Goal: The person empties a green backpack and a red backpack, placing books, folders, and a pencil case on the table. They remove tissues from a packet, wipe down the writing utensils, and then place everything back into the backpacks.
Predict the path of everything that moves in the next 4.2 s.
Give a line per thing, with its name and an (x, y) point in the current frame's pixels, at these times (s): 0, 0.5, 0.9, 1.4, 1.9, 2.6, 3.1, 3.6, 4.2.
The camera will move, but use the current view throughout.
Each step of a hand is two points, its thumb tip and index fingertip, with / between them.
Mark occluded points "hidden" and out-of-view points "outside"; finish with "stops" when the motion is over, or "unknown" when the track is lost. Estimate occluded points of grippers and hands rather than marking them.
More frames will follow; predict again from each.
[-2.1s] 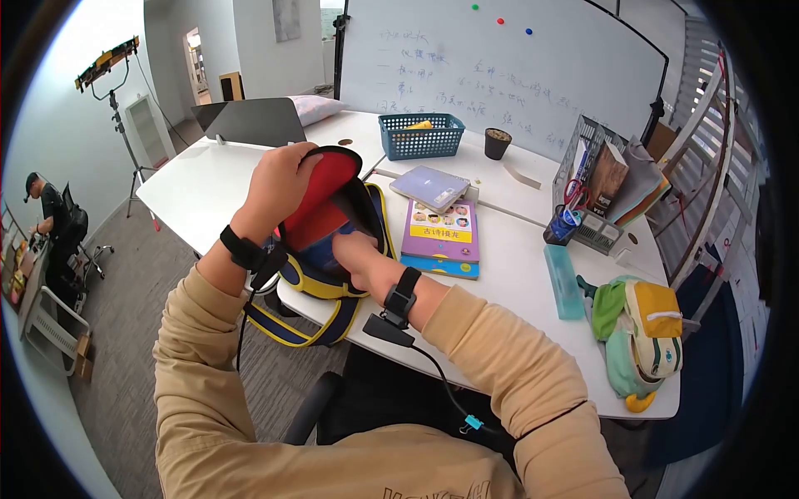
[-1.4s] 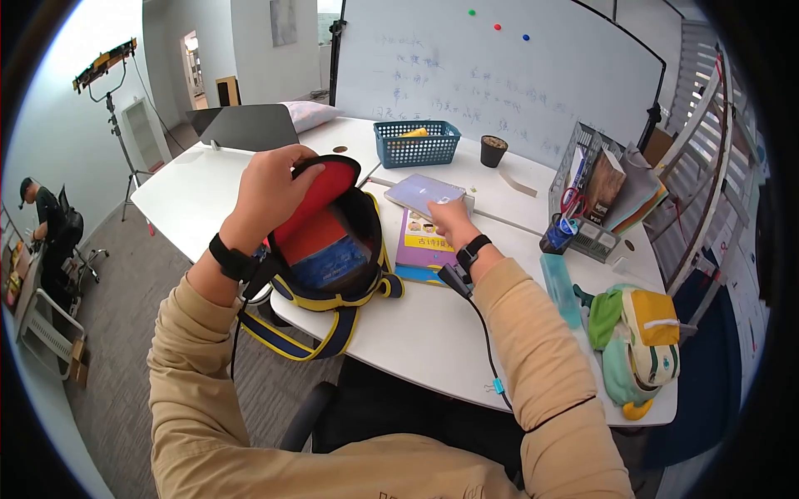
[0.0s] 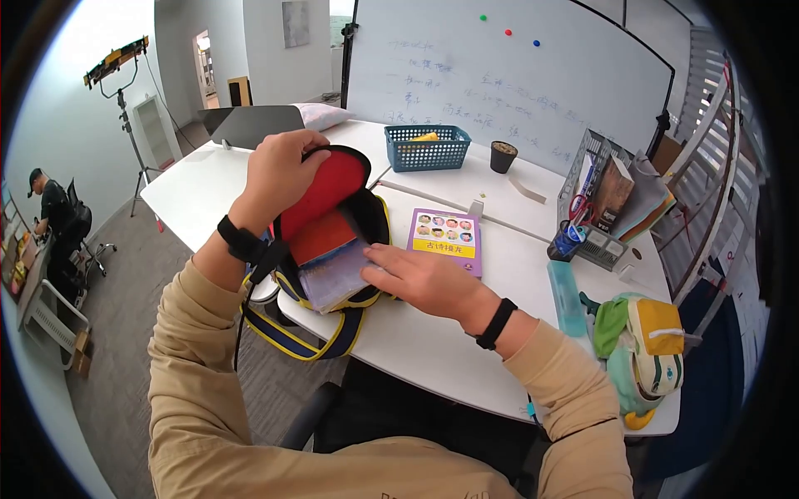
red and navy backpack: (327, 231) (333, 240) (339, 252) (331, 231) (322, 221) (317, 226) stops
lavender notebook: (337, 276) (327, 249) (334, 247) hidden hidden hidden hidden hidden hidden
purple and blue books: (446, 241) (446, 241) (446, 241) (444, 247) (456, 247) (494, 240) (496, 251) (604, 201) (741, 361)
left hand: (324, 153)/(323, 144) (340, 170)/(338, 158) (352, 194)/(348, 183) (393, 294)/(395, 260) (346, 268)/(378, 246) (477, 255)/(479, 237) (483, 267)/(485, 255) (582, 213)/(577, 192) (647, 385)/(675, 370)
right hand: (391, 278)/(374, 270) (370, 263)/(352, 256) (372, 253)/(356, 237) (449, 261)/(476, 253) (453, 265)/(483, 249) (516, 261)/(522, 242) (510, 272)/(524, 248) (607, 258)/(604, 240) unknown

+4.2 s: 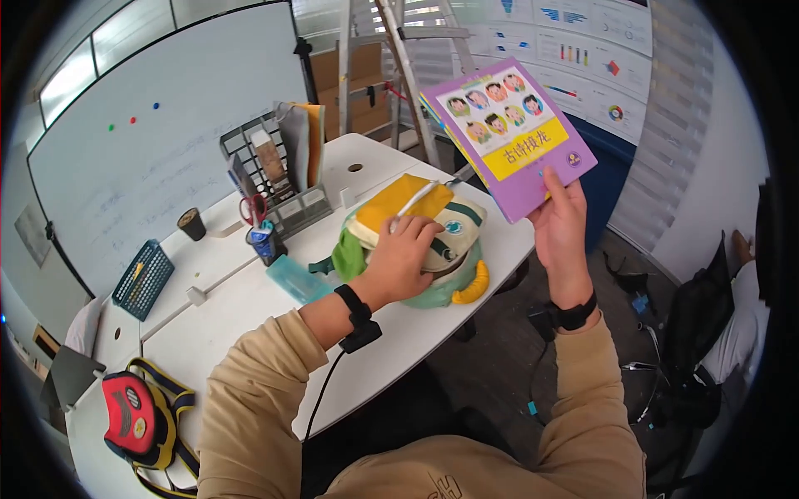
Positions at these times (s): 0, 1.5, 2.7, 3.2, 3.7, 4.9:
green and yellow backpack: (418, 237) (409, 230) (396, 237) (400, 239) (397, 240) (393, 235)
purple and blue books: (509, 137) (419, 251) (388, 276) (388, 276) (388, 276) hidden
left hand: (429, 269)/(439, 230) (401, 221)/(413, 199) (372, 259)/(379, 233) (365, 262)/(355, 258) (363, 264)/(357, 264) (374, 281)/(361, 268)
right hand: (552, 165)/(543, 153) (422, 233)/(415, 236) (414, 287)/(414, 275) (423, 264)/(417, 246) (407, 252)/(395, 252) (379, 292)/(379, 283)

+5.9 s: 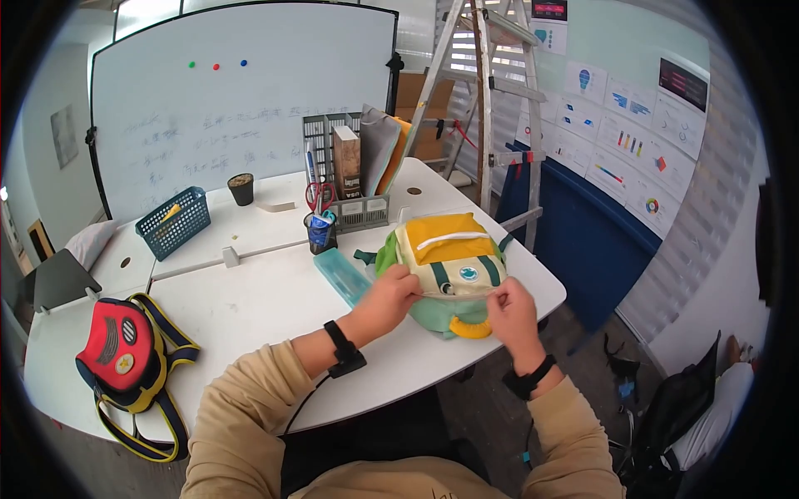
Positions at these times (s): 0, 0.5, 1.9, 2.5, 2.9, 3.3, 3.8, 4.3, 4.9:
red and navy backpack: (122, 352) (122, 352) (111, 349) (107, 368) (102, 363) (94, 363) (104, 356) stops
teal pencil case: (342, 276) (342, 276) (334, 283) (258, 307) (129, 332) hidden hidden hidden hidden
left hand: (417, 299)/(416, 294) (445, 307)/(455, 292) (166, 378)/(146, 352) (81, 330)/(79, 327) (73, 325)/(71, 320) (77, 331)/(74, 325) (97, 397)/(90, 391) (106, 406)/(102, 407) (119, 397)/(129, 415)
right hand: (492, 294)/(499, 297) (512, 282)/(516, 283) (362, 301)/(374, 274) (289, 305)/(294, 306) (136, 325)/(151, 332) (117, 331)/(124, 325) (133, 348)/(137, 345) (118, 400)/(135, 397) (123, 406)/(137, 414)

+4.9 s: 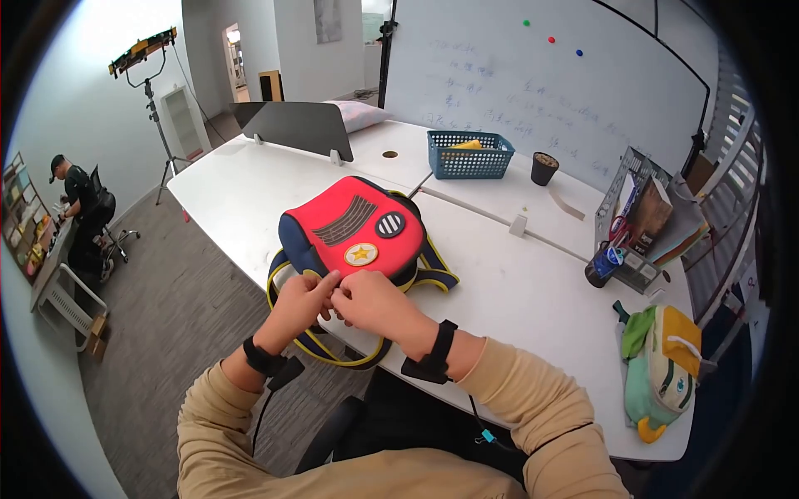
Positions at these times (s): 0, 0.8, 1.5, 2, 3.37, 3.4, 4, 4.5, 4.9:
red and navy backpack: (353, 235) (369, 245) (380, 247) (384, 242) stops
left hand: (337, 278)/(331, 300) (303, 232)/(302, 238) (380, 306)/(377, 296) (450, 288)/(439, 277) (455, 191)/(448, 184) (455, 191)/(449, 183) (462, 205)/(458, 199) (548, 219)/(540, 213) (656, 332)/(641, 311)
right hand: (337, 291)/(346, 306) (384, 312)/(392, 313) (437, 246)/(449, 250) (471, 277)/(478, 278) outside outside (514, 437)/(519, 426) (501, 423)/(494, 414) (519, 275)/(522, 267)

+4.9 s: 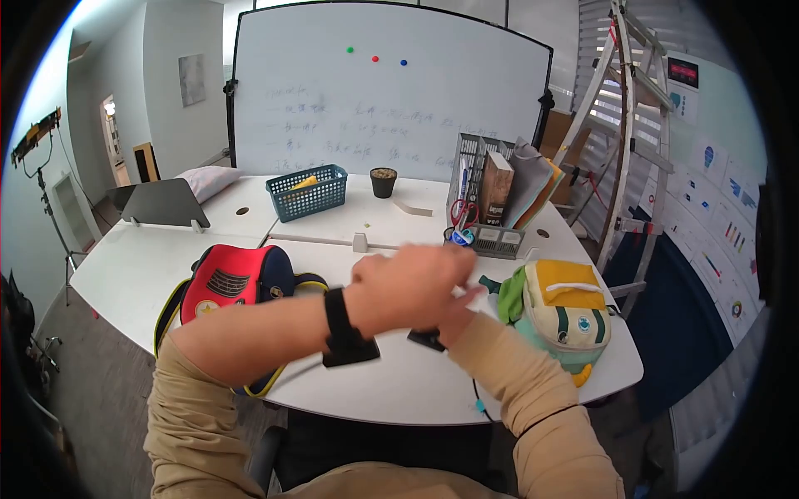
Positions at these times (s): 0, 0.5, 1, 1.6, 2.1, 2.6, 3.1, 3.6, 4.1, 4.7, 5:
black mesh pen holder: (459, 238) (459, 238) (459, 238) (459, 238) (459, 238) (459, 238) (459, 238) (459, 238) (454, 251) (446, 249) (447, 249)
left hand: (480, 294)/(455, 281) (552, 417)/(535, 401) (519, 442)/(509, 432) (506, 485)/(493, 481) (400, 293)/(400, 297) (368, 271)/(367, 278) (378, 275)/(376, 280) stops
right hand: (344, 287)/(349, 279) (452, 226)/(454, 223) (510, 197)/(515, 205) (513, 187)/(514, 195) (477, 235)/(482, 240) (466, 257)/(475, 254) (451, 271)/(471, 259) (449, 273)/(467, 258) (452, 273)/(469, 258) (449, 276)/(462, 262) (448, 274)/(468, 258)

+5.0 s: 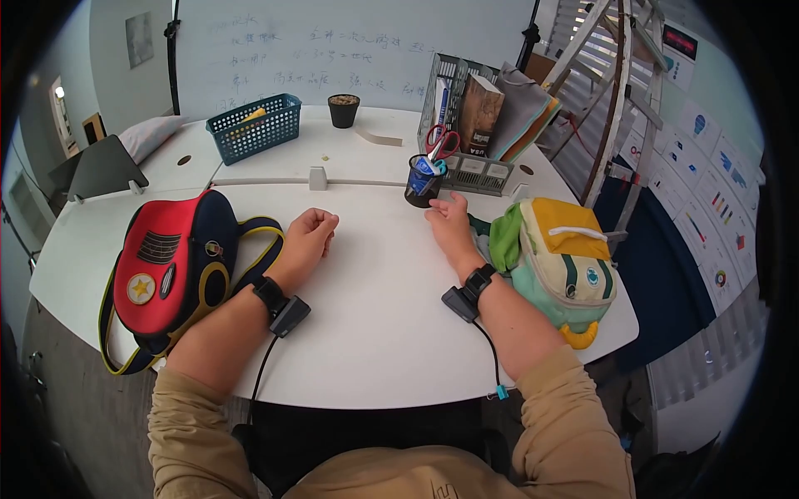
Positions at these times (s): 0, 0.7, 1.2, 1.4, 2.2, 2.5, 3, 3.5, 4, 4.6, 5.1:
black mesh pen holder: (424, 182) (418, 181) stops
left hand: (336, 217)/(334, 225) (335, 216)/(333, 223) (334, 215)/(333, 223) (334, 215)/(333, 223) (335, 216)/(334, 223) (335, 216)/(333, 223) (334, 216)/(333, 225) (334, 216)/(332, 225) (335, 217)/(334, 225) (336, 218)/(335, 224) (343, 239)/(341, 245)
right hand: (428, 212)/(449, 193) (425, 214)/(439, 188) (415, 220)/(429, 189) (411, 217)/(421, 188) (414, 219)/(411, 204) (415, 218)/(422, 207) (405, 223)/(401, 208) (411, 218)/(416, 209) (410, 217)/(411, 208) (412, 218)/(414, 209) (413, 220)/(421, 214)

